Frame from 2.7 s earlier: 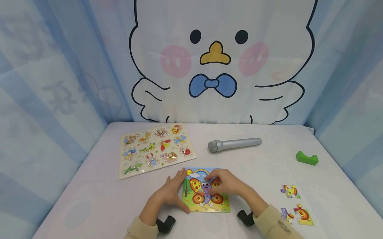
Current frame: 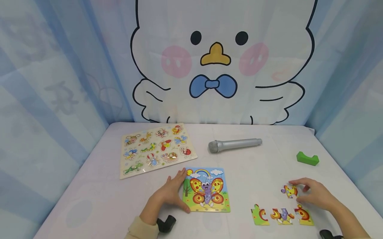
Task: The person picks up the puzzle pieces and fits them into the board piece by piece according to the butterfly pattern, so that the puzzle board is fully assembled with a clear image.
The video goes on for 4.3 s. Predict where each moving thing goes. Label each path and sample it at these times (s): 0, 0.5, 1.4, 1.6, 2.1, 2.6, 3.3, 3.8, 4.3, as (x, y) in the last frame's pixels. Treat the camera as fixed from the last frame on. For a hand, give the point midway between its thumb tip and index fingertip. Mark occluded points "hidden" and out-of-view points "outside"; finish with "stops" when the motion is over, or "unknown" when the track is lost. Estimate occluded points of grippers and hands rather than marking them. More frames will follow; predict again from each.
yellow upper wing puzzle piece: (290, 191) (290, 191) (264, 185) (256, 183) (236, 183) (220, 185) stops
right hand: (292, 190) (292, 191) (267, 187) (259, 185) (240, 185) (225, 186) (219, 188) (219, 188) (225, 186)

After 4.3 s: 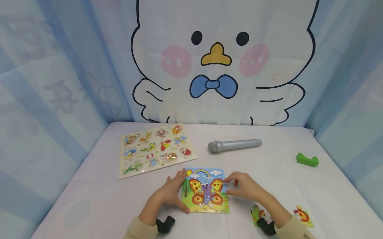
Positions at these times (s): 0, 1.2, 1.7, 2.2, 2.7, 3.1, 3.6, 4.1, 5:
green corner puzzle piece: (257, 214) (259, 217) (259, 217) (257, 215) (240, 208) (221, 200) (202, 197) (195, 196) (194, 197)
right hand: (225, 186) (256, 212) (257, 216) (254, 213) (238, 206) (221, 199) (203, 195) (195, 197) (194, 198)

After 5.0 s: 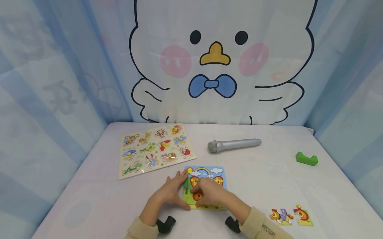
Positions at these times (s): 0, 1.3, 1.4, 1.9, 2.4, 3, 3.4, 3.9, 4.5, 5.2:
purple butterfly body puzzle piece: (281, 216) (281, 216) (281, 216) (281, 216) (281, 216) (282, 216) (281, 217) (270, 210) (240, 199) (210, 197)
right hand: (193, 197) (222, 188) (226, 188) (246, 192) (264, 201) (281, 213) (282, 215) (270, 210) (239, 199) (213, 198)

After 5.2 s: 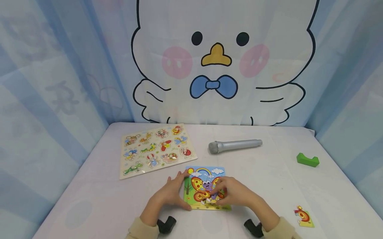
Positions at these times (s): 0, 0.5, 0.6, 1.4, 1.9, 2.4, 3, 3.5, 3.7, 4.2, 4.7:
right hand: (214, 198) (208, 200) (208, 200) (208, 199) (221, 193) (238, 194) (265, 199) (288, 207) (294, 210) (300, 215) (299, 215)

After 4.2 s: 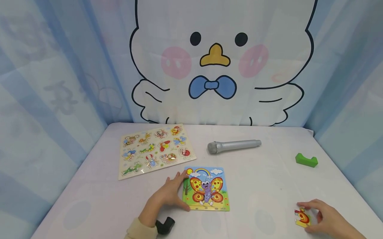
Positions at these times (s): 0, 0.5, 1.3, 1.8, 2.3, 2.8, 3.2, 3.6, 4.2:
red-orange lower wing puzzle piece: (302, 217) (301, 217) (270, 204) (245, 200) (224, 199) (219, 198) stops
right hand: (299, 215) (298, 215) (269, 204) (243, 198) (225, 197) (218, 198) stops

